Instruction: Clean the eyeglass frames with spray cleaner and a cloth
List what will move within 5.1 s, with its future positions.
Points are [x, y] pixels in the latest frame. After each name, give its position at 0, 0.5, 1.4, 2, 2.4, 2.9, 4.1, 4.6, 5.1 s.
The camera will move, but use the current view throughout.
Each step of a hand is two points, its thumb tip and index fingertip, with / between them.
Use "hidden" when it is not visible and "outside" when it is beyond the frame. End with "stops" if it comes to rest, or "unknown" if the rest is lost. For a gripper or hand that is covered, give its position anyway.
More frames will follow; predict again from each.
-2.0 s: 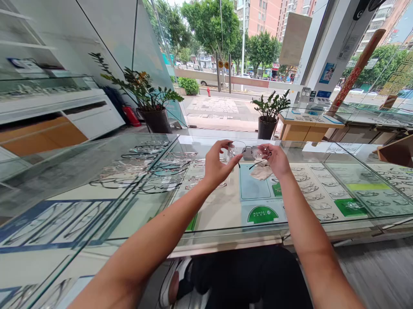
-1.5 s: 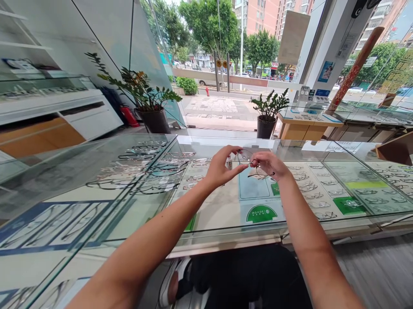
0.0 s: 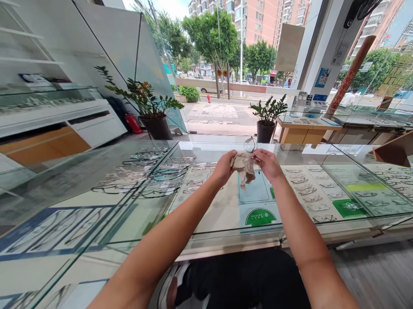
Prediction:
beige cleaning cloth: [245, 167] [246, 168] [251, 174] [256, 172] [255, 173] [256, 175] [255, 178] [255, 179] [250, 171]
left hand: [239, 151]/[235, 156] [243, 149]/[242, 158] [257, 161]/[249, 167] [260, 166]/[258, 166] [258, 170]/[255, 166] [261, 173]/[261, 171] [260, 176]/[258, 172] [259, 178]/[257, 172] [257, 164]/[254, 166]
right hand: [254, 151]/[253, 155] [255, 149]/[255, 154] [255, 148]/[255, 155] [251, 150]/[253, 158] [254, 150]/[255, 158] [254, 151]/[256, 160] [249, 154]/[256, 162] [248, 155]/[258, 163] [250, 150]/[252, 158]

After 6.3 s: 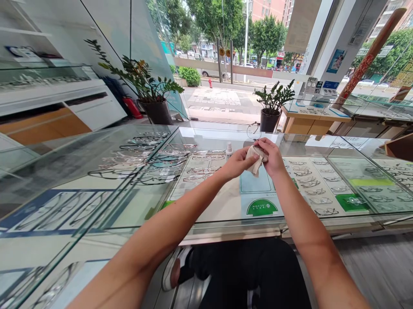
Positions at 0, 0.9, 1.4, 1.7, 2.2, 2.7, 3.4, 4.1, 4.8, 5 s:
left hand: [261, 155]/[260, 155] [266, 155]/[258, 161] [261, 149]/[256, 159] [260, 148]/[254, 159] [264, 154]/[259, 156] [261, 149]/[256, 157] [261, 152]/[253, 161] stops

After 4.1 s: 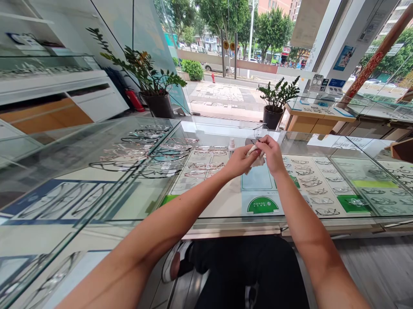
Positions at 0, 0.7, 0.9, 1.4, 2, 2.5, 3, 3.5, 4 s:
beige cleaning cloth: [256, 157] [255, 157] [255, 157] [254, 157] [254, 155] [253, 154] [245, 145] stops
left hand: [263, 149]/[256, 158] [260, 148]/[256, 157] [260, 149]/[254, 158] [261, 149]/[255, 158] [261, 146]/[255, 155] [259, 142]/[253, 154] [236, 124]/[247, 138] unknown
right hand: [256, 142]/[262, 145] [256, 142]/[261, 146] [255, 143]/[260, 145] [254, 142]/[260, 145] [259, 138]/[261, 145] [258, 138]/[261, 144] [259, 141]/[260, 145] [254, 144]/[256, 148] [252, 145]/[255, 151]

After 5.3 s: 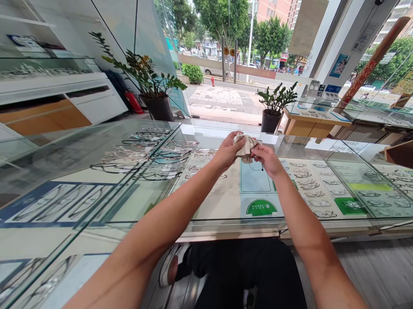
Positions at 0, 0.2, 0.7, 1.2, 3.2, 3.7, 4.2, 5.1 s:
thin black-framed eyeglasses: [253, 150] [250, 153] [252, 151] [251, 150] [246, 140] [246, 137] [248, 125] [258, 74]
beige cleaning cloth: [245, 148] [244, 148] [245, 148] [242, 148] [228, 146] [229, 145] [227, 136] [214, 113]
left hand: [249, 138]/[242, 135] [253, 145]/[244, 135] [252, 142]/[245, 132] [248, 133]/[243, 133] [243, 137]/[230, 122] [245, 138]/[232, 123] [244, 127]/[226, 114] [248, 92]/[217, 56]

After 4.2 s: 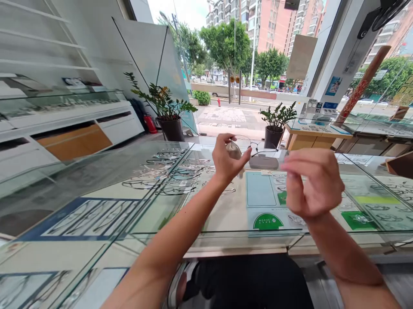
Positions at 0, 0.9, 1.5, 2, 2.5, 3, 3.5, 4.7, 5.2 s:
thin black-framed eyeglasses: [253, 146] [260, 113] [261, 122] [264, 121] [262, 113] [261, 110] [257, 100] [264, 106] [261, 107]
beige cleaning cloth: [235, 155] [228, 142] [225, 152] [226, 147] [224, 146] [224, 143] [219, 126] [227, 136] [227, 134]
left hand: [249, 148]/[234, 137] [253, 125]/[231, 103] [258, 133]/[240, 113] [258, 132]/[243, 107] [251, 125]/[241, 101] [256, 125]/[239, 102] [253, 116]/[235, 89] [260, 117]/[242, 94] [264, 118]/[235, 97]
right hand: [279, 181]/[277, 173] [278, 131]/[282, 108] [281, 131]/[274, 115] [275, 138]/[274, 116] [275, 131]/[283, 108] [271, 132]/[284, 101] [285, 115]/[286, 91] [293, 112]/[293, 101] [293, 115]/[293, 106]

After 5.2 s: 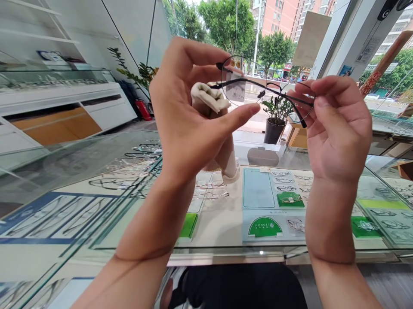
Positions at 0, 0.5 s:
thin black-framed eyeglasses: [270, 87] [286, 83]
beige cleaning cloth: [217, 124] [222, 139]
left hand: [273, 104]/[231, 68] [261, 91]/[239, 81]
right hand: [314, 102]/[318, 88] [292, 114]/[293, 87]

